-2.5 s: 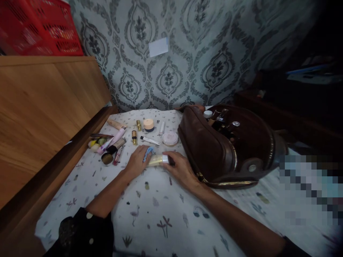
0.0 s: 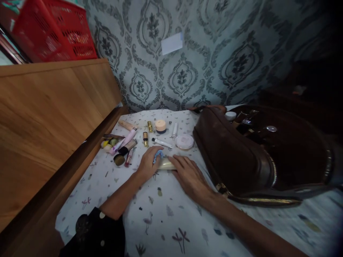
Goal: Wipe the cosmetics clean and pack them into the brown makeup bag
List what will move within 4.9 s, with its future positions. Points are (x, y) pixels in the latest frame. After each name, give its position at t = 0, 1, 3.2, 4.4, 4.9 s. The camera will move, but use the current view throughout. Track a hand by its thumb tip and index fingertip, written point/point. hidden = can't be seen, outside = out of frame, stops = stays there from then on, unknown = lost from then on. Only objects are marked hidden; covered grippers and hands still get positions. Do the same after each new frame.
blue wiping cloth: (158, 156) (147, 148) (121, 139) (142, 150) (156, 158)
cream tube with white cap: (167, 163) (174, 156) (173, 156) (173, 156) (177, 157)
round green jar with dark lid: (113, 142) (113, 142) hidden (151, 156) (163, 162)
left hand: (160, 154)/(165, 150) (148, 145)/(150, 146) (122, 141)/(126, 134) (140, 151)/(146, 151) (159, 159)/(161, 150)
right hand: (176, 169)/(168, 160) (181, 161)/(178, 153) (178, 165)/(178, 167) (178, 165)/(177, 169) (163, 173)/(162, 165)

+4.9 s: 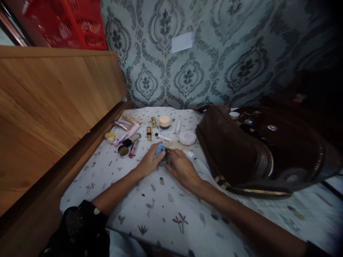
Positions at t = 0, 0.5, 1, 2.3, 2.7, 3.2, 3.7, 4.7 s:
blue wiping cloth: (160, 150) (158, 158) (156, 159) (158, 158) (160, 155) (158, 161) (158, 156) (156, 154)
round green jar with dark lid: (167, 155) (167, 156) (167, 157) (171, 156) (166, 166) (171, 158) (171, 158) (169, 154)
left hand: (164, 151)/(165, 143) (157, 165)/(163, 141) (159, 158)/(156, 157) (164, 160)/(163, 152) (161, 160)/(163, 152) (156, 162)/(161, 164) (160, 157)/(163, 152) (155, 158)/(158, 147)
right hand: (166, 165)/(165, 158) (167, 162)/(168, 154) (166, 162)/(167, 152) (164, 162)/(168, 152) (160, 172)/(162, 161) (164, 164)/(167, 155) (164, 164)/(167, 153) (171, 153)/(174, 149)

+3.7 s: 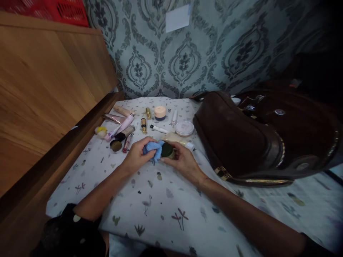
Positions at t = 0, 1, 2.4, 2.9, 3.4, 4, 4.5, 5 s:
blue wiping cloth: (153, 150) (151, 148) (151, 151) (155, 151) (150, 149) (154, 153) (144, 145) (121, 133)
round green jar with dark lid: (168, 151) (162, 148) (159, 150) (162, 146) (157, 152) (161, 147) (161, 153) (164, 147)
left hand: (155, 151)/(158, 145) (151, 152)/(154, 140) (160, 148)/(158, 143) (154, 154)/(159, 147) (152, 150)/(155, 144) (149, 156)/(158, 154) (141, 147)/(148, 145) (123, 139)/(118, 136)
right hand: (160, 158)/(163, 146) (168, 146)/(170, 141) (167, 150)/(164, 142) (165, 148)/(168, 142) (166, 146)/(165, 148) (172, 142)/(164, 147) (163, 156)/(163, 143) (171, 153)/(166, 142)

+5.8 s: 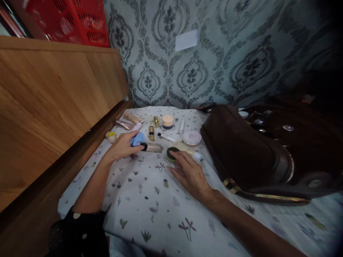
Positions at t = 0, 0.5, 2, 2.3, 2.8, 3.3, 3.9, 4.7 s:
blue wiping cloth: (138, 139) (153, 150) (167, 159) (171, 174) (158, 156) (165, 182) (164, 174) (168, 170)
foundation bottle with black cap: (152, 148) (164, 168) (168, 167) (173, 160) (172, 165) (173, 165) (179, 171) (182, 174)
left hand: (144, 146)/(138, 143) (160, 156)/(152, 154) (169, 164)/(170, 163) (173, 180)/(171, 180) (162, 155)/(162, 152) (167, 188)/(170, 189) (171, 173)/(171, 172) (175, 164)/(179, 165)
right hand: (170, 165)/(167, 153) (164, 173)/(161, 164) (167, 175)/(169, 162) (174, 158)/(171, 160) (169, 167)/(167, 160) (166, 171)/(172, 159) (173, 177)/(172, 166) (176, 183)/(177, 166)

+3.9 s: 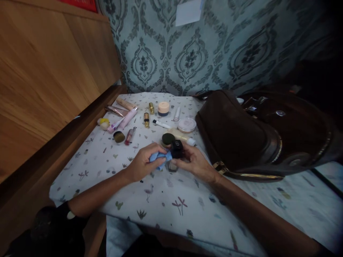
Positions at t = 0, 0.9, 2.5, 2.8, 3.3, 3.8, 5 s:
blue wiping cloth: (160, 158) (164, 155) hidden (185, 167) (170, 160) (122, 124) (96, 140)
foundation bottle with black cap: (175, 155) (179, 158) (205, 169) (208, 162) (194, 146) (188, 149) (187, 149)
small jar with yellow lid: (103, 121) (103, 121) (103, 121) (103, 121) (103, 121) (103, 121) (103, 140)
left hand: (167, 158)/(167, 157) (172, 149)/(175, 150) (189, 177)/(193, 168) (197, 174)/(196, 160) (171, 161)/(172, 156) (125, 123)/(125, 123) (102, 145)/(104, 137)
right hand: (169, 161)/(168, 151) (172, 167)/(173, 151) (189, 180)/(187, 151) (197, 174)/(192, 150) (188, 152)/(187, 140) (184, 157)/(186, 147) (177, 176)/(171, 168)

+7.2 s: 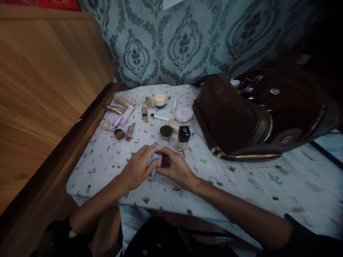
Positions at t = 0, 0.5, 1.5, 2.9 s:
blue wiping cloth: (154, 163) (141, 163) (162, 169) (139, 144)
small jar with yellow lid: (160, 161) (155, 158) (168, 160) (174, 161)
left hand: (158, 158)/(161, 152) (150, 146)/(154, 153) (170, 167)/(167, 158) (148, 148)/(147, 137)
right hand: (155, 167)/(155, 157) (150, 169)/(156, 154) (174, 151)/(164, 147) (174, 159)/(158, 151)

